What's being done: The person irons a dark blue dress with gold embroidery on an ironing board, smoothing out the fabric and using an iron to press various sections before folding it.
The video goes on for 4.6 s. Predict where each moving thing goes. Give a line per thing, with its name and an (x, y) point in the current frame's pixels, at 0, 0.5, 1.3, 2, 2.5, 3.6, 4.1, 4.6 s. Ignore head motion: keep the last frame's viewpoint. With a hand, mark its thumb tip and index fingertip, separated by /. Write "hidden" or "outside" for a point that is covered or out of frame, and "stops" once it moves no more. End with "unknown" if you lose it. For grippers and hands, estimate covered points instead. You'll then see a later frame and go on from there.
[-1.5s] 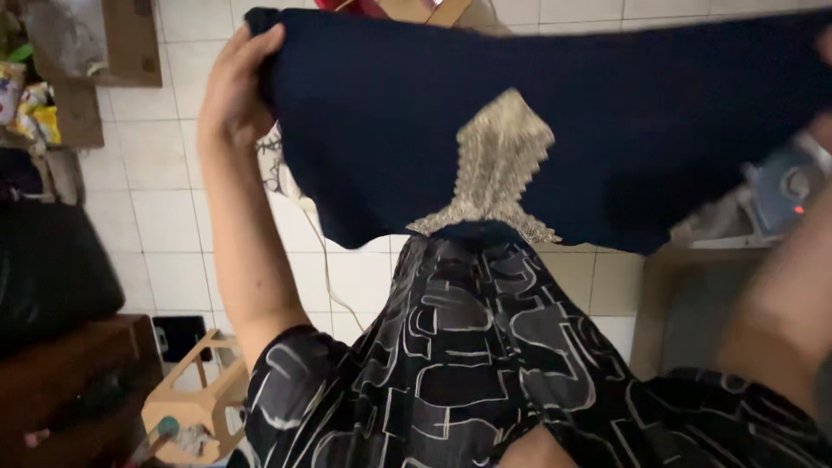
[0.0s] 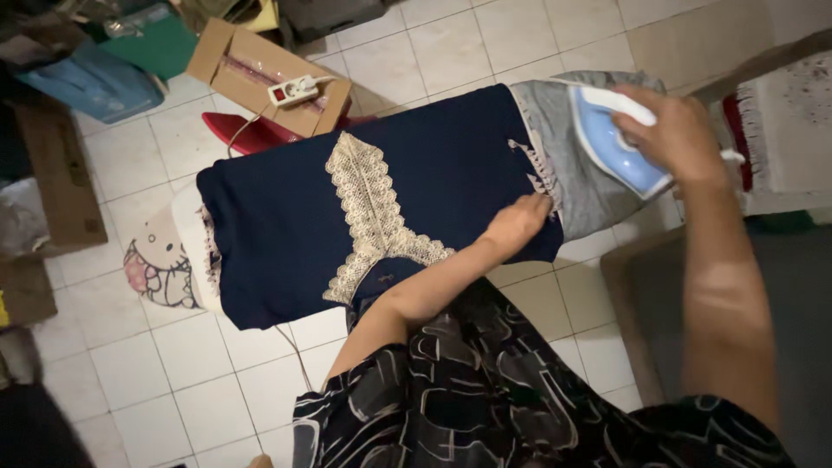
dark blue dress with gold embroidery: (380, 205) (346, 231) stops
blue and white iron: (621, 140) (457, 144) (358, 166) (412, 255) (442, 237) (141, 322) (76, 257) (107, 296)
left hand: (536, 218)/(545, 204) (482, 301)/(492, 297) (346, 294)/(341, 283) (335, 281)/(332, 269) (338, 292)/(337, 275) (200, 336)/(182, 332) (215, 318)/(212, 323) (229, 323)/(223, 330)
right hand: (612, 124)/(618, 95) (455, 115)/(458, 90) (359, 138)/(350, 118) (438, 234)/(431, 208) (473, 186)/(473, 162) (284, 265)/(255, 261) (216, 209)/(193, 196) (293, 237)/(279, 215)

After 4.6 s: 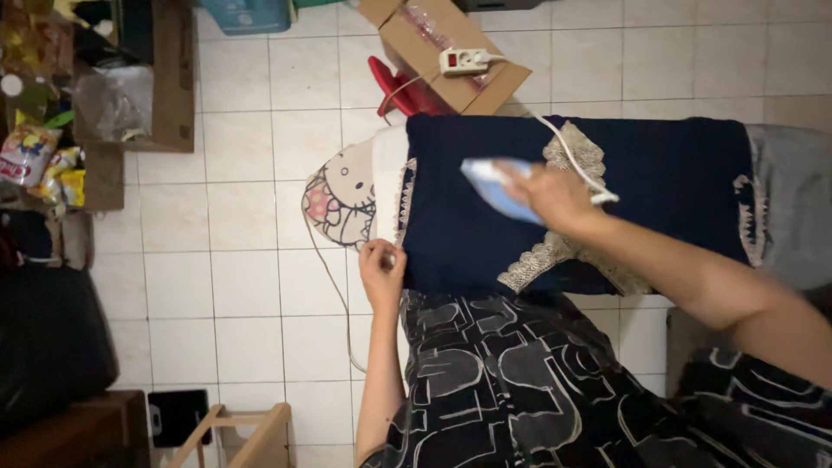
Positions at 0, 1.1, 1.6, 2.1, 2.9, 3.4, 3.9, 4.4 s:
dark blue dress with gold embroidery: (578, 205) (578, 205) (578, 205) (578, 205) (547, 274) (568, 203) (654, 127) (630, 117)
blue and white iron: (511, 189) outside outside stops
left hand: (401, 250)/(395, 255) (725, 391)/(754, 361) (756, 353)/outside (796, 178)/(792, 65) (432, 198)/(411, 202) (422, 107)/(415, 92) (424, 103)/(446, 87) (410, 168)/(419, 166)
right hand: (506, 185)/(497, 159) (749, 148)/(762, 126) unknown

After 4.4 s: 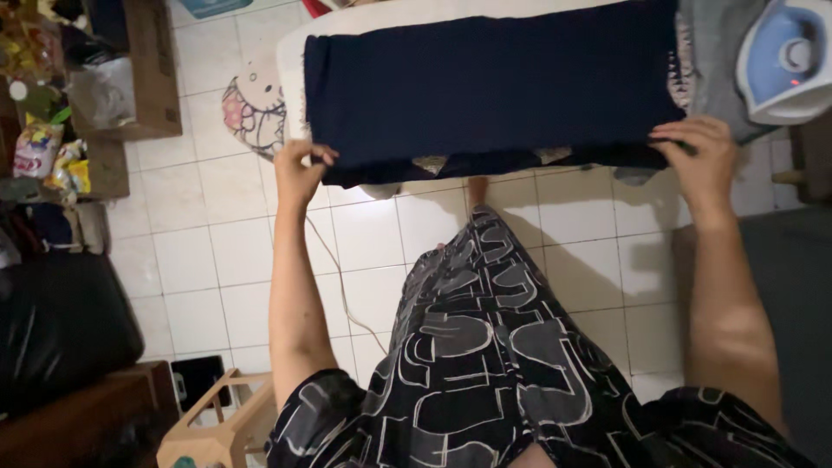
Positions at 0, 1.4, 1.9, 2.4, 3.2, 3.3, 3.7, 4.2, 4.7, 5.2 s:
dark blue dress with gold embroidery: (501, 94) (533, 151) stops
blue and white iron: (786, 62) (786, 62) (786, 62) (609, 140) (390, 161) (402, 150) (341, 114) (338, 54) (427, 168) (459, 130)
left hand: (322, 163)/(329, 161) (346, 121)/(321, 88) (254, 241)/(235, 234) (322, 226)/(313, 223) (289, 231)/(278, 228) (309, 226)/(301, 225) (379, 189)/(375, 188) (389, 180)/(385, 189) (318, 149)/(316, 142) (347, 94)/(332, 97)
right hand: (658, 149)/(658, 143) (578, 127)/(602, 81) unknown

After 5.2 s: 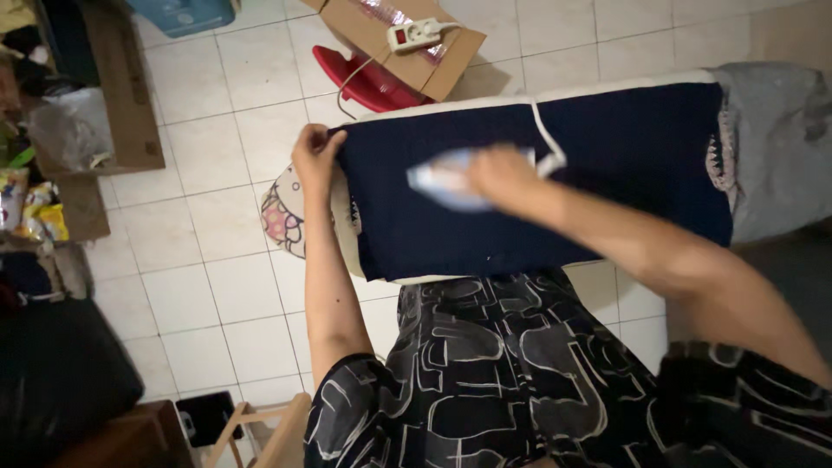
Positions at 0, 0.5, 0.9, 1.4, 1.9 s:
blue and white iron: (468, 178) (499, 119) (575, 210) (586, 190) (670, 114)
left hand: (342, 132)/(328, 134) (413, 152)/(392, 124) (417, 161)/(401, 132) (372, 151)/(337, 149) (358, 156)/(339, 157)
right hand: (466, 181)/(439, 167) (491, 109)/(486, 84) (601, 205)/(608, 183) (610, 184)/(604, 159) (710, 80)/(730, 57)

